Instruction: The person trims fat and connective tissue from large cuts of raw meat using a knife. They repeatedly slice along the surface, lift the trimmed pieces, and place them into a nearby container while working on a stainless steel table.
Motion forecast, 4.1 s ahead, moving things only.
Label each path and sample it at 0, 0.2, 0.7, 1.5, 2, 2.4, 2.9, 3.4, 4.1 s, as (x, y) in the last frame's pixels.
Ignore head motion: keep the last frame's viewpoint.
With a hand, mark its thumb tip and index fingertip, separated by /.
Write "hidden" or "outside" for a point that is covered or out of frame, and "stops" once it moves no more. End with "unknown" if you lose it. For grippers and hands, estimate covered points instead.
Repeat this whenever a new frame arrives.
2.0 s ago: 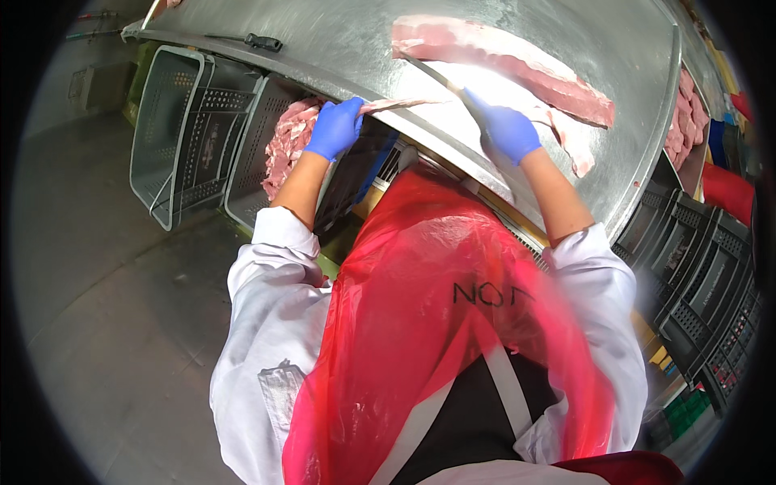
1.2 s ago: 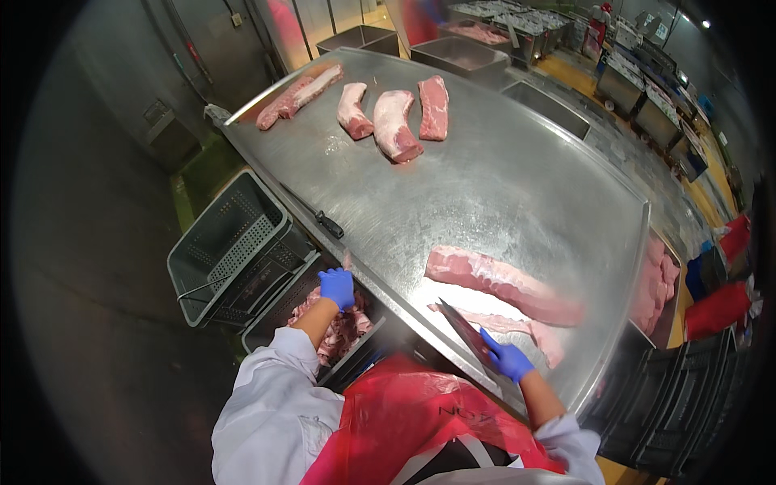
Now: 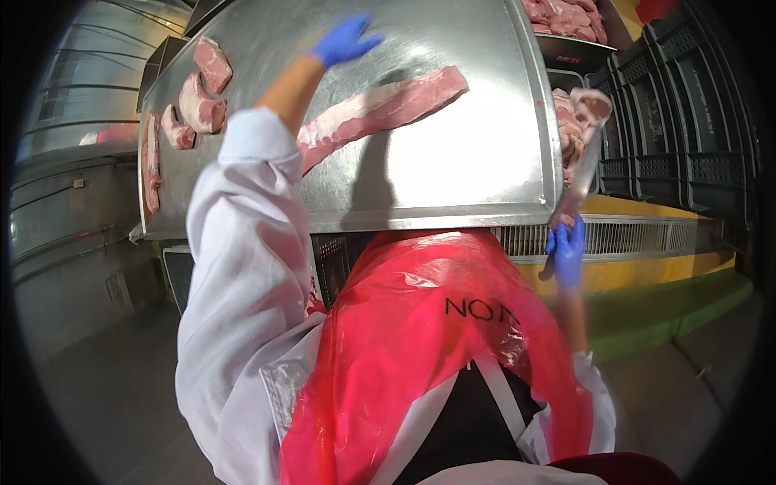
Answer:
large black-handled knife: (572, 200) (531, 158) (526, 180) (466, 120) (461, 140) (430, 147) (405, 119) (386, 159) (365, 162)
long slim pork loin: (376, 112) (376, 118) (380, 125) (365, 124) (382, 129) (381, 126) (380, 120) (367, 126) (359, 123)
long strip of fat: hidden hidden hidden hidden hidden (423, 78) (408, 79) (374, 86) (348, 85)
left hand: (384, 40)/(371, 22) (323, 134)/(317, 126) (451, 94)/(446, 90) (429, 92)/(427, 89) (429, 79)/(427, 79) (430, 62)/(430, 61) (444, 54)/(444, 56) (411, 31)/(411, 36) (386, 10)/(385, 22)
right hand: (560, 223)/(564, 210) (526, 178)/(528, 169) (512, 198)/(514, 194) (477, 136)/(471, 106) (469, 147)/(459, 116) (431, 155)/(433, 129) (397, 117)/(410, 93) (390, 172)/(396, 136) (362, 173)/(371, 140)

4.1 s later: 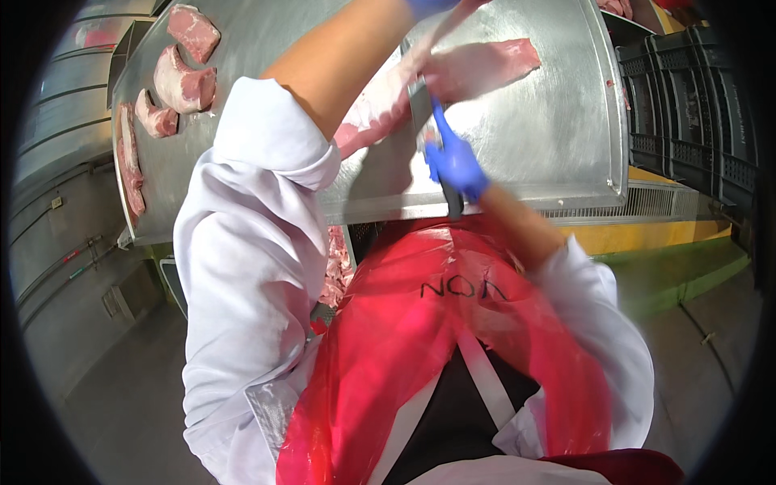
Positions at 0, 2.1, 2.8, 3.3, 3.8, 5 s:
large black-handled knife: (430, 131) (338, 146) (390, 160) (555, 148) (569, 136) (392, 114)
long slim pork loin: (418, 82) (430, 53) stops
long strip of fat: (439, 34) hidden hidden hidden (728, 132) hidden
right hand: (429, 144)/(435, 104) (339, 153)/(333, 118) (407, 175)/(381, 132) (556, 180)/(562, 137) (564, 169)/(575, 138) (419, 105)/(380, 106)

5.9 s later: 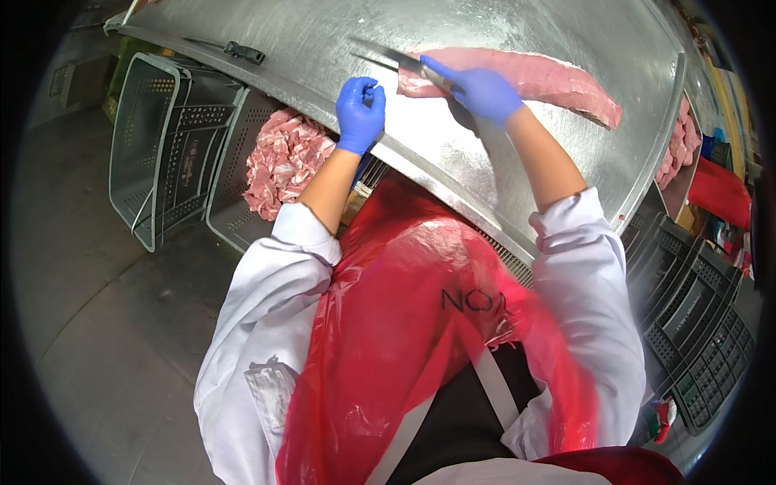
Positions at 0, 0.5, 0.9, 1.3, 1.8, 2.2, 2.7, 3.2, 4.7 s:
large black-handled knife: (422, 70) (355, 98) (454, 54) (556, 58) (587, 103) (586, 122) (600, 115) (578, 123) (496, 112)
long slim pork loin: (521, 75) (521, 75) (521, 75) (504, 78) (513, 87) (525, 103) (520, 122) (524, 122) (527, 77)
small meat scrap: (410, 82) (351, 99) hidden hidden hidden hidden hidden hidden hidden
left hand: (381, 88)/(376, 85) (299, 115)/(294, 111) (381, 88)/(373, 81) (448, 55)/(440, 43) (494, 57)/(487, 47) (571, 96)/(566, 90) (571, 100)/(567, 104) (581, 104)/(576, 104) (630, 51)/(624, 57)
right hand: (453, 95)/(435, 72) (377, 112)/(358, 80) (459, 72)/(459, 26) (549, 74)/(571, 50) (573, 108)/(601, 102) (571, 126)/(600, 126) (594, 117)/(612, 117) (573, 132)/(590, 118) (494, 102)/(516, 85)

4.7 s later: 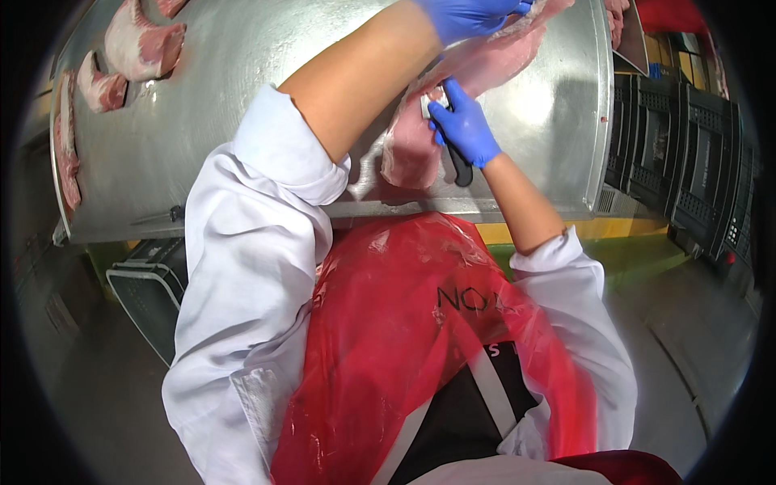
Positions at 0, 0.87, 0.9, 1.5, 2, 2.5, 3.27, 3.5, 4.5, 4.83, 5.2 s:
large black-handled knife: (439, 115) (405, 207) (410, 214) (447, 140) (493, 40) (506, 54) (490, 158) (517, 204) (583, 192) (564, 135) (532, 116)
long slim pork loin: (451, 79) (445, 111) (445, 111) (445, 111) (445, 111) (456, 115) (456, 85) (370, 74) hidden hidden hidden
short lean pork loin half: hidden hidden hidden hidden hidden hidden hidden (499, 60) (582, 48) (682, 22) hidden
long narrow pink meat strip: (485, 46) (217, 345) (217, 344) (249, 370) hidden hidden hidden hidden hidden hidden hidden
left hand: outside (136, 447)/(133, 457) (143, 449)/(141, 459) (188, 413)/(186, 409) (373, 105)/(363, 95) (446, 112)/(443, 118) (416, 91)/(406, 60) (373, 64)/(354, 47) (600, 18)/(594, 19) (491, 17)/outside (180, 25)/(141, 64)
right hand: (431, 109)/(440, 73) (423, 215)/(401, 179) (430, 224)/(408, 191) (458, 156)/(444, 110) (489, 57)/(501, 25) (499, 65)/(515, 33) (498, 171)/(500, 134) (522, 223)/(530, 191) (579, 213)/(594, 192) (563, 153)/(574, 122) (531, 128)/(543, 100)

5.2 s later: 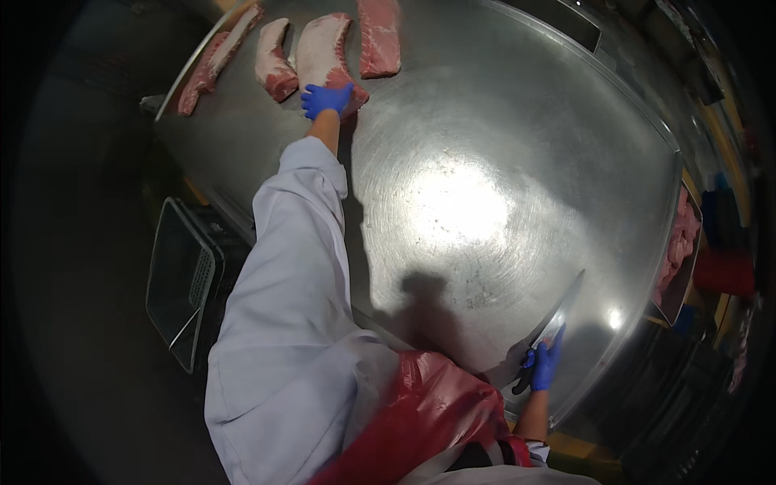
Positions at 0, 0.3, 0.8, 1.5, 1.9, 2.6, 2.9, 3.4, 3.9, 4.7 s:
large black-handled knife: (548, 333) (555, 334) (550, 327) (559, 336) (555, 338) (552, 341) (554, 341) (560, 323) (533, 177) (532, 211)
wide fat-covered pork loin: (325, 61) (321, 59) (328, 106) (471, 297) (454, 263) (491, 253) (451, 234) (476, 240) (500, 247) (499, 251)
left hand: (354, 89)/(308, 89) (346, 88)/(306, 75) (345, 159)/(324, 122) (460, 327)/(454, 282) (481, 196)/(439, 152) (509, 213)/(498, 157) (480, 168)/(455, 138) (489, 191)/(472, 143) (511, 198)/(507, 156) (509, 205)/(514, 168)
right hand: (541, 343)/(564, 324) (545, 346)/(566, 331) (539, 338)/(559, 323) (550, 343)/(561, 329) (545, 348)/(558, 333) (538, 353)/(554, 341) (543, 353)/(558, 340) (552, 330)/(561, 311) (535, 164)/(548, 152) (529, 216)/(539, 189)

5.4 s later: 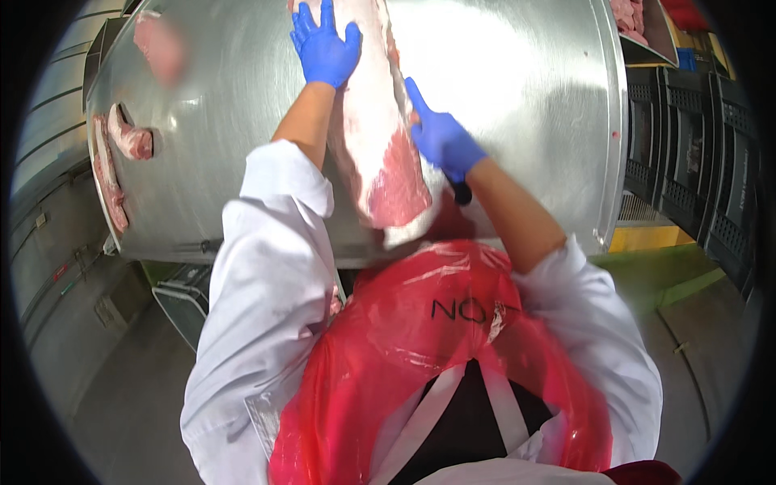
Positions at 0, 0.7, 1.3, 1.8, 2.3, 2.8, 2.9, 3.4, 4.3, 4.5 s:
large black-handled knife: (415, 115) (428, 176) (557, 270) (579, 240) (592, 255) (499, 185) (485, 178) (415, 156) (586, 221) (566, 162)
wide fat-covered pork loin: (370, 109) (385, 144) (346, 82) (341, 90) (312, 116) (344, 139) (348, 144) (340, 146) (413, 103) (432, 101)
left hand: (359, 29)/(325, 1) (377, 109)/(348, 74) (350, 74)/(316, 54) (352, 79)/(299, 76) (306, 117)/(297, 112) (360, 177)/(305, 168) (363, 180)/(310, 169) (328, 186)/(333, 147) (421, 12)/(418, 11) (447, 17)/(434, 13)
right hand: (419, 126)/(415, 83) (429, 187)/(427, 146) (551, 298)/(572, 258) (578, 272)/(592, 231) (588, 281)/(604, 246) (516, 206)/(501, 165) (506, 195)/(483, 156) (428, 169)/(400, 124) (577, 252)/(598, 210) (561, 181)/(580, 137)

